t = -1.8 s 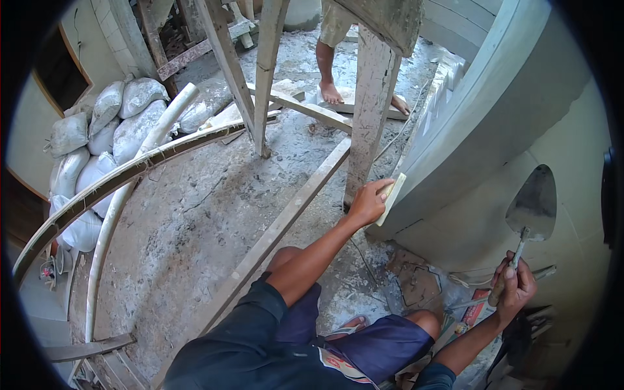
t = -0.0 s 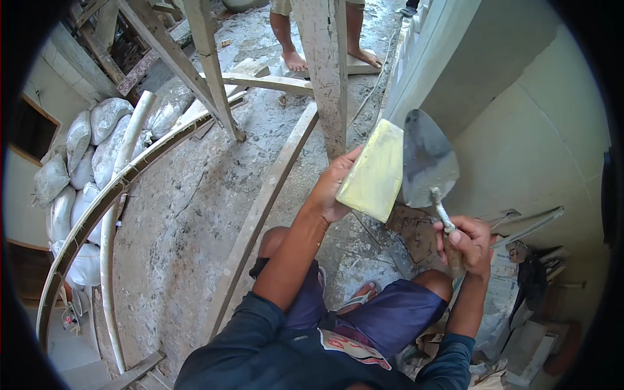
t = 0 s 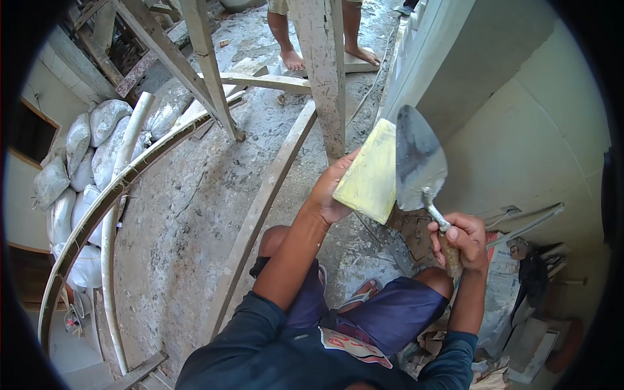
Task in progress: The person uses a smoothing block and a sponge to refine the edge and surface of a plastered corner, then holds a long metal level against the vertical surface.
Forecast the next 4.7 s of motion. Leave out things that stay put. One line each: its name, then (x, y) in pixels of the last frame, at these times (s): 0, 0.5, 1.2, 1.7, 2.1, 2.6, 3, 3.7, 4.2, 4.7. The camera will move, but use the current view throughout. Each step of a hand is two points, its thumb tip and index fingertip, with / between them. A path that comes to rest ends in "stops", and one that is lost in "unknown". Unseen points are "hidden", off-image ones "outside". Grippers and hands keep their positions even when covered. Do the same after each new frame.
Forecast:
pale yellow smoothing block: (370, 173) (350, 140) (413, 48) (397, 74) (441, 14) (419, 62) (411, 66) (428, 54) (420, 71) (399, 90)
metal trowel with wooden handle: (423, 175) (438, 202) (501, 188) (497, 183) (494, 179) (501, 185) (501, 185) (510, 191) (509, 193) (504, 188)
left hand: (360, 159)/(378, 145) (319, 140)/(351, 123) (401, 39)/(408, 15) (388, 65)/(396, 45) outside (409, 50)/(413, 38) (400, 49)/(406, 35) (415, 37)/(422, 19) (410, 55)/(414, 39) (393, 76)/(398, 62)
right hand: (452, 227)/(436, 222) (453, 241)/(442, 245) (488, 236)/(486, 222) unknown

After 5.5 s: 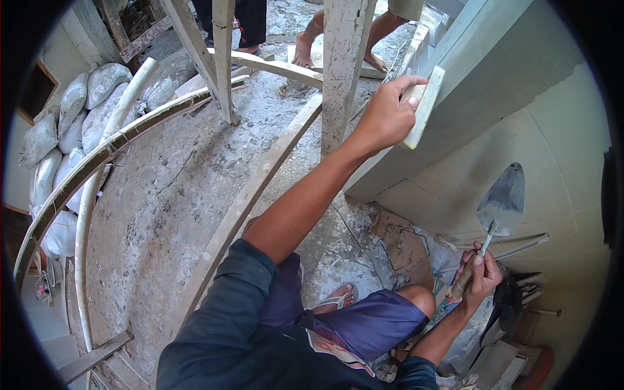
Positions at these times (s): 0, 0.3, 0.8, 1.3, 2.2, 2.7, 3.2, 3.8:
pale yellow smoothing block: (424, 107) (422, 85) (480, 47) (350, 169) (342, 222) (330, 219) (324, 221) (329, 225)
metal trowel with wooden handle: (499, 213) (500, 212) (502, 212) (488, 224) (368, 208) (375, 199) (370, 207) (406, 196)
left hand: (416, 90)/(423, 76) (414, 74)/(421, 59) (465, 21)/(483, 13) (346, 163)/(348, 151) (337, 217)/(343, 209) (324, 212)/(331, 207) (319, 214)/(326, 209) (325, 222)/(331, 213)

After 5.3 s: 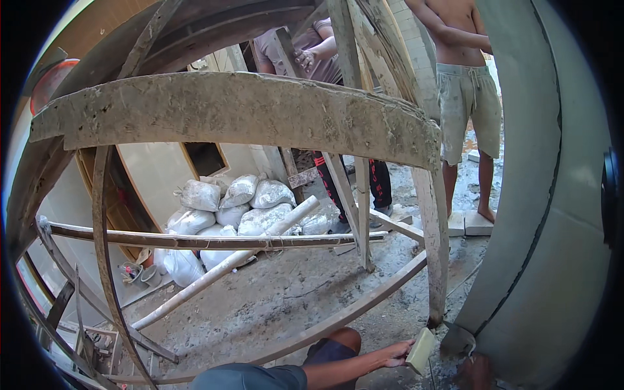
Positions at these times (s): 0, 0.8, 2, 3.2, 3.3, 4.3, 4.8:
pale yellow smoothing block: (421, 351) (434, 349) (513, 263) (460, 309) (443, 336) (509, 241) (472, 285)
metal trowel with wooden handle: (458, 344) (555, 350) (546, 354) (555, 351) (552, 345) (539, 348) (548, 358)
left hand: (413, 353)/(424, 341) (433, 351)/(436, 341) (509, 256)/(509, 230) (455, 307)/(463, 295) (441, 331)/(447, 321) (505, 250)/(486, 239) (464, 285)/(471, 269)
right hand: (468, 359)/(474, 357) (515, 389)/(523, 380) outside/(514, 384) outside/(517, 385) outside/(514, 383) outside/(506, 381) outside/(510, 387)

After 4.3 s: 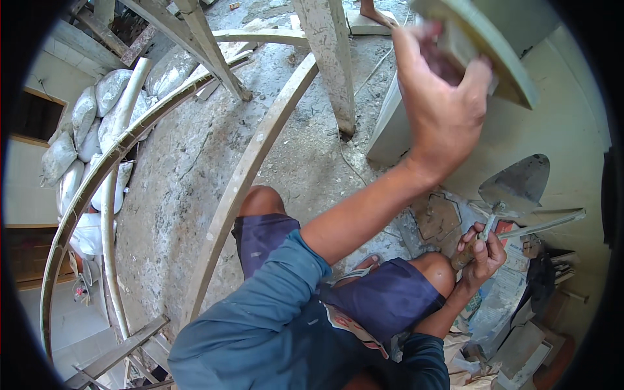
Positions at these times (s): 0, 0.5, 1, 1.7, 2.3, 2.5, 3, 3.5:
pale yellow smoothing block: (480, 49) (395, 93) (359, 153) (390, 101) (391, 120) (400, 85) (398, 104) outside
metal trowel with wooden handle: (510, 192) (522, 207) (531, 218) (523, 194) (526, 200) (518, 188) (512, 199) (508, 190)
left hand: (475, 61)/(435, 36) (384, 93)/(389, 72) (352, 150)/(354, 138) (380, 106)/(387, 86) (381, 121)/(388, 106) (391, 90)/(397, 68) (387, 104)/(397, 84) outside
right hand: (480, 242)/(478, 221) (486, 249)/(482, 228) (497, 258)/(494, 238) (499, 239)/(494, 219) (500, 242)/(494, 225) (495, 233)/(489, 215) (489, 240)/(484, 225) (487, 228)/(482, 216)

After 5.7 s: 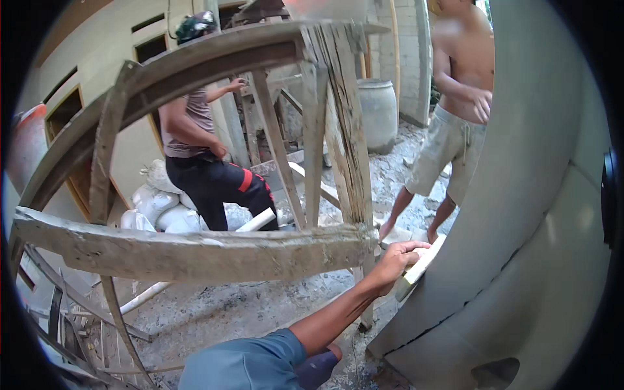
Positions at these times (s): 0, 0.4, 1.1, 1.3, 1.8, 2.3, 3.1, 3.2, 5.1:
pale yellow smoothing block: (422, 263) (434, 135) (116, 336) (46, 327) hidden hidden hidden hidden (41, 310)
metal trowel with wooden handle: (495, 374) (538, 322) outside hidden (95, 35) outside (30, 110) hidden (36, 104)
left hand: (418, 256)/(430, 245) (421, 123)/(427, 109) (101, 308)/(131, 281) unknown
right hand: outside outside/(489, 381) unknown

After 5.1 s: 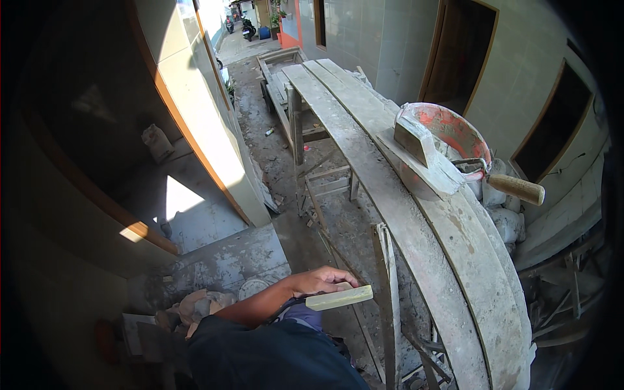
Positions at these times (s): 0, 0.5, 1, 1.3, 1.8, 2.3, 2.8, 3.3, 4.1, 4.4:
pale yellow smoothing block: (339, 297) (334, 299) (347, 310) (382, 339) (392, 376) outside outside outside (348, 356) (350, 358)
left hand: (346, 288)/(357, 286) (339, 290)/(351, 286) (356, 303)/(368, 301) (389, 336)/(400, 340) (404, 371)/(412, 380) outside outside outside (353, 354)/(362, 356) (355, 357)/(364, 358)

